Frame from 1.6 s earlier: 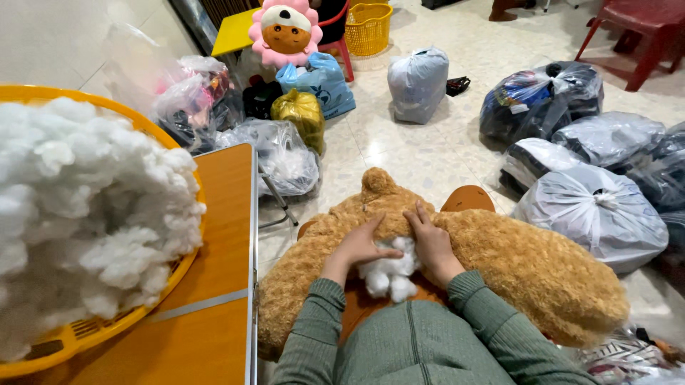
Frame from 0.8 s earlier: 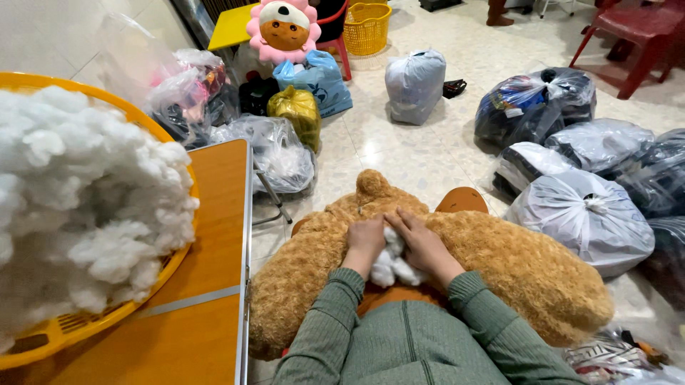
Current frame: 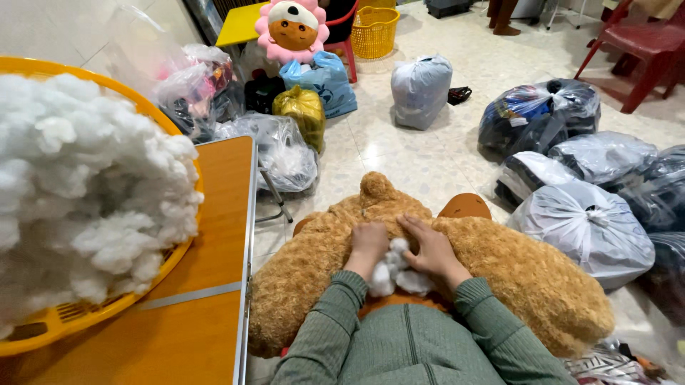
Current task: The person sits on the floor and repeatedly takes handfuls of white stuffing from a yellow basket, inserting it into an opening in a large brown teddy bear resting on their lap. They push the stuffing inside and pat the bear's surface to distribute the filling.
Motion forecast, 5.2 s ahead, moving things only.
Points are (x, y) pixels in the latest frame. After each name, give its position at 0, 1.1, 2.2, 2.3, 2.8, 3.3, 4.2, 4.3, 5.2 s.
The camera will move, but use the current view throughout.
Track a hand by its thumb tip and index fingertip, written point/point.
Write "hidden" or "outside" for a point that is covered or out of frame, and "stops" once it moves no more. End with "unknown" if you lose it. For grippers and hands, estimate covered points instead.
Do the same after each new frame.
clump of white stuffing: (396, 271) (400, 272) (392, 262) (390, 261) (395, 258) (393, 256) (392, 252) stops
left hand: (379, 234)/(379, 235) (389, 233)/(387, 230) (367, 225)/(368, 221) (369, 225)/(369, 220) (397, 257)/(379, 205) (381, 228)/(377, 224) (380, 260)/(375, 208) (375, 250)/(368, 211) (377, 255)/(368, 215)
right hand: (403, 252)/(397, 215) (422, 245)/(423, 208) (385, 259)/(396, 207) (389, 255)/(403, 202) (417, 238)/(408, 204) (387, 243)/(399, 205) (402, 234)/(408, 217) (399, 240)/(402, 205) (405, 229)/(402, 196)

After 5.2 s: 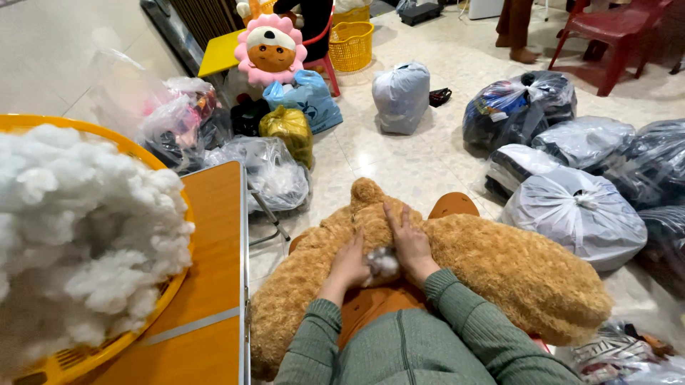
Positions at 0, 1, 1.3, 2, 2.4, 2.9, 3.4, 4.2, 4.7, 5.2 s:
left hand: (372, 264)/(359, 225) (379, 265)/(360, 218) (392, 256)/(369, 212) (379, 252)/(372, 218) (365, 248)/(365, 226) (367, 251)/(364, 226) (375, 267)/(363, 214) (374, 259)/(362, 219) (350, 244)/(357, 223) (371, 250)/(362, 217)
right hand: (397, 235)/(389, 204) (395, 253)/(384, 210) (404, 244)/(390, 210) (385, 249)/(392, 213) (394, 259)/(385, 219) (402, 246)/(387, 217) (389, 264)/(387, 215) (383, 257)/(377, 217) (395, 249)/(387, 215) (382, 250)/(382, 213)

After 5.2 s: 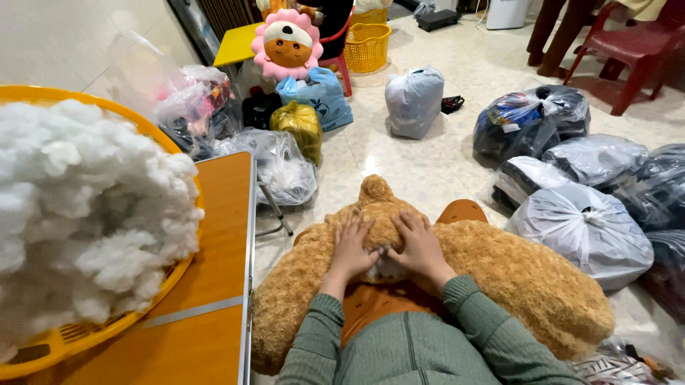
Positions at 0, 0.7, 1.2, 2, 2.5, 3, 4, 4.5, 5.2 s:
left hand: (379, 250)/(373, 216) (370, 234)/(371, 226) (380, 259)/(355, 212) (383, 270)/(355, 218) (362, 257)/(359, 222) (371, 266)/(373, 229) (369, 267)/(367, 229) (372, 269)/(368, 231) (217, 234)/(190, 215)
right hand: (390, 250)/(393, 213) (393, 234)/(392, 227) (399, 251)/(392, 205) (388, 271)/(390, 221) (407, 249)/(386, 217) (387, 257)/(384, 219) (390, 265)/(383, 221) (381, 277)/(383, 223) (391, 257)/(390, 216)

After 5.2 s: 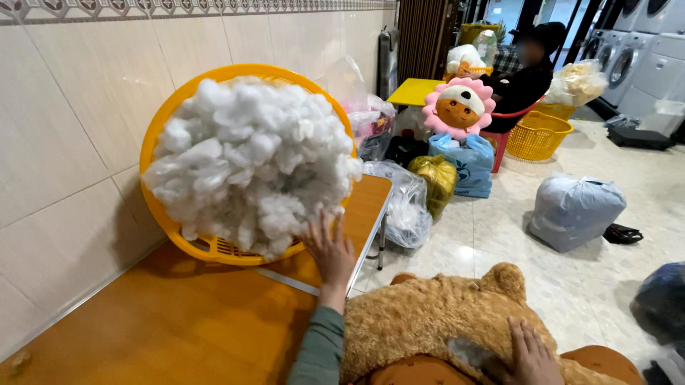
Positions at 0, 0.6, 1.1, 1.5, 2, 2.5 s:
handful of white stuffing: hidden (282, 252) (290, 280) (294, 279) (295, 279) (377, 275)
left hand: (347, 238)/(339, 212) (299, 248)/(300, 247) (324, 271)/(294, 245) (316, 271)/(295, 260) (308, 270)/(298, 267) (394, 280)/(379, 263)

